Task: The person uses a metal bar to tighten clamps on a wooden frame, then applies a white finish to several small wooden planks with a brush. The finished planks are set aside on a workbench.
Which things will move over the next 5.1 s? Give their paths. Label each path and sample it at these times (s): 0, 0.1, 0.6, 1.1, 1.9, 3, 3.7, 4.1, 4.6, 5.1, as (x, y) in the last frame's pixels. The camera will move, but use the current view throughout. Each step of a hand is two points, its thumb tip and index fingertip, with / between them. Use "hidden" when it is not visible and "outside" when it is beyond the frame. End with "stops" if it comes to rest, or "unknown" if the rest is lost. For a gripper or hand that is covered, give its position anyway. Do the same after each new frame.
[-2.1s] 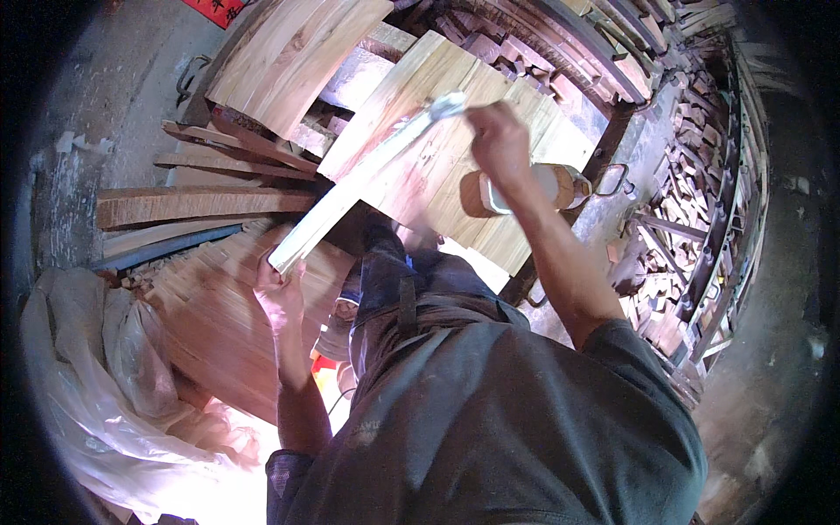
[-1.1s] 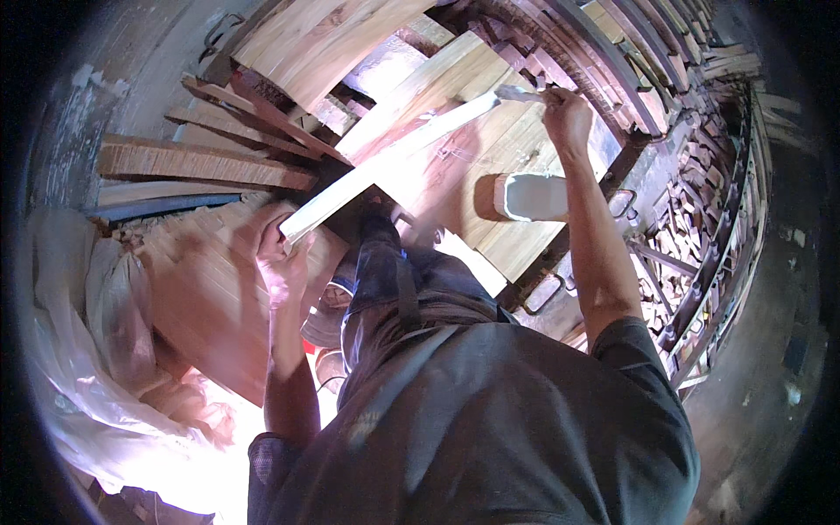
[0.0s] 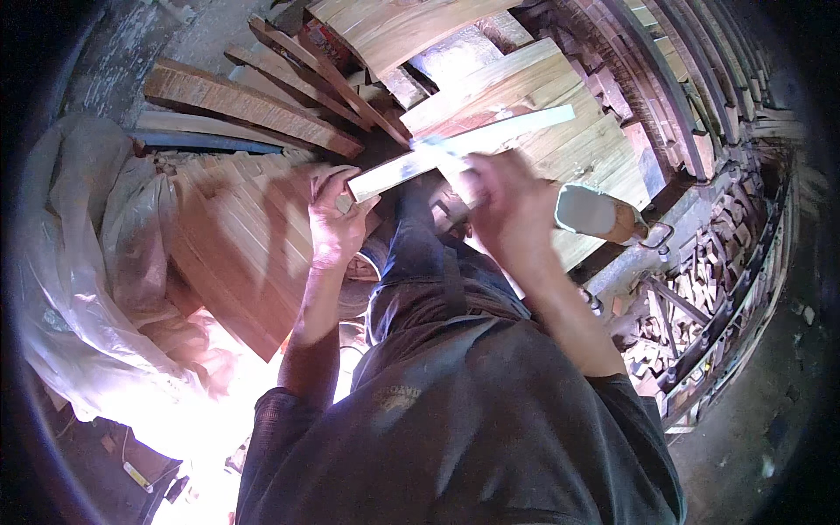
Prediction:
glue brush: (444, 159) (385, 182) (566, 141) (394, 204) (586, 170) (560, 173) (543, 169) (552, 176) (579, 200) (574, 221)
small wooden plank: (466, 146) (463, 146) (460, 146) (456, 148) (460, 138) (470, 55) (472, 46) (486, 42) (467, 49) (467, 49)
small wooden plank: (478, 81) (478, 81) (478, 81) (478, 81) (478, 81) (478, 81) (478, 81) (478, 81) (497, 78) (494, 73)
left hand: (375, 199)/(360, 171) (372, 201)/(356, 171) (376, 197)/(359, 175) (378, 196)/(361, 173) (377, 202)/(362, 181) (403, 91)/(404, 91) (423, 84)/(416, 58) (461, 75)/(465, 41) (465, 119)/(463, 85) (453, 110)/(453, 76)
right hand: (471, 179)/(471, 161) (414, 217)/(409, 194) (587, 150)/(582, 149) (439, 191)/(431, 200) (612, 186)/(603, 187) (592, 190)/(580, 194) (574, 185)/(563, 188) (580, 198)/(572, 200) (600, 225)/(593, 225) (578, 246)/(583, 224)

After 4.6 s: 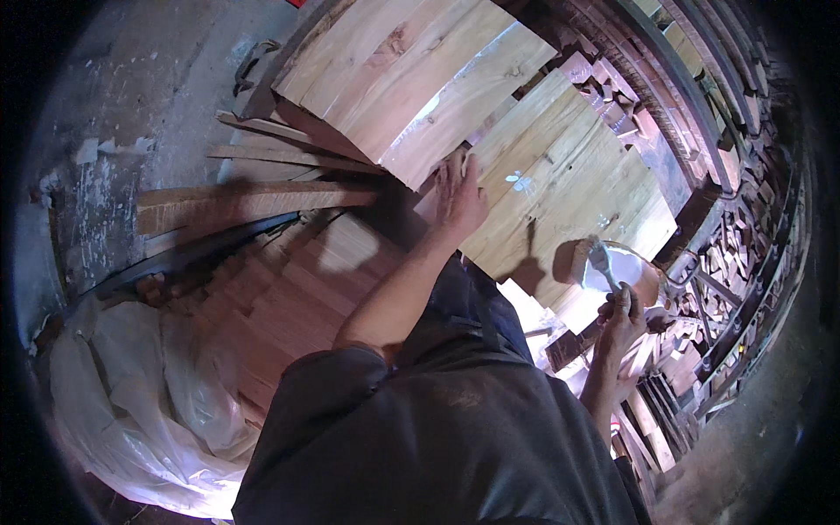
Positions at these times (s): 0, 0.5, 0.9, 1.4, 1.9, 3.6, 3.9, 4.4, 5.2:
glue brush: (605, 268) (601, 285) (586, 291) (586, 291) (635, 272) (532, 329) (577, 270) (620, 220) (475, 347)
small wooden plank: (507, 135) (502, 128) (496, 139) (558, 192) (546, 200) (529, 268) (526, 271) (527, 257) (526, 267)
cut-open plastic glue jug: (617, 272) (617, 272) (624, 277) (666, 262) (667, 274) stops
left hand: (480, 188)/(471, 150) (465, 180)/(458, 139) (462, 186)/(447, 167) (492, 247)/(500, 221) (470, 265)/(472, 236) (461, 316)/(446, 288) (460, 315)/(447, 290) (451, 311)/(436, 286) (457, 311)/(446, 289)
right hand: (626, 291)/(620, 286) (605, 306)/(610, 284) (652, 300)/(672, 277) (687, 278)/(703, 261) (631, 275)/(637, 265) (570, 321)/(558, 319) (603, 254)/(596, 253) (636, 217)/(631, 208) (513, 354)/(505, 344)

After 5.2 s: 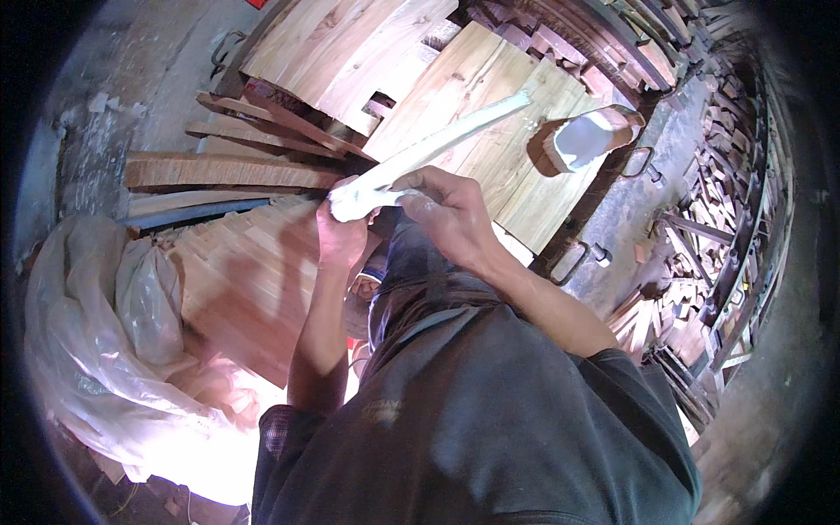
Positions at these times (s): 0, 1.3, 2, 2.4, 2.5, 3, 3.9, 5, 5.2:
glue brush: (377, 198) (539, 87) (411, 169) (516, 102) (474, 122) (531, 103) (410, 180) (469, 153) (505, 158)
right hand: (414, 195)/(404, 187) (555, 109)/(548, 97) (463, 183)/(447, 163) (542, 112)/(533, 101) (509, 136)/(493, 126) (549, 116)/(542, 105) (449, 189)/(440, 170) (498, 176)/(492, 164) (525, 183)/(517, 172)

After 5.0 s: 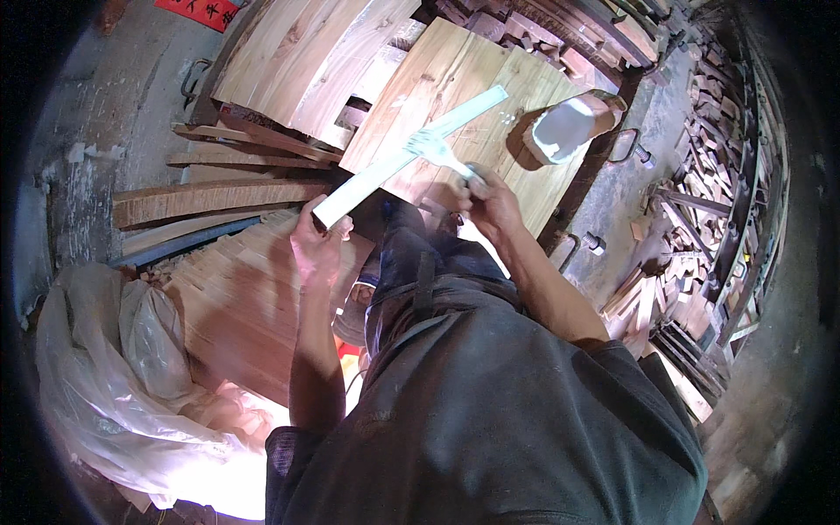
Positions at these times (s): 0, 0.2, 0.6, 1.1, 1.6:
glue brush: (445, 157) (483, 158) (493, 118) (524, 102) (559, 114)
small wooden plank: (409, 151) (406, 151) (405, 150) (393, 146) (383, 73)
left hand: (349, 219)/(329, 198) (348, 219)/(328, 198) (346, 215)/(326, 197) (323, 205)/(322, 193) (337, 140)/(343, 135)
right hand: (478, 177)/(471, 165) (506, 182)/(498, 170) (515, 129)/(511, 120) (542, 116)/(544, 106) (577, 135)/(584, 125)

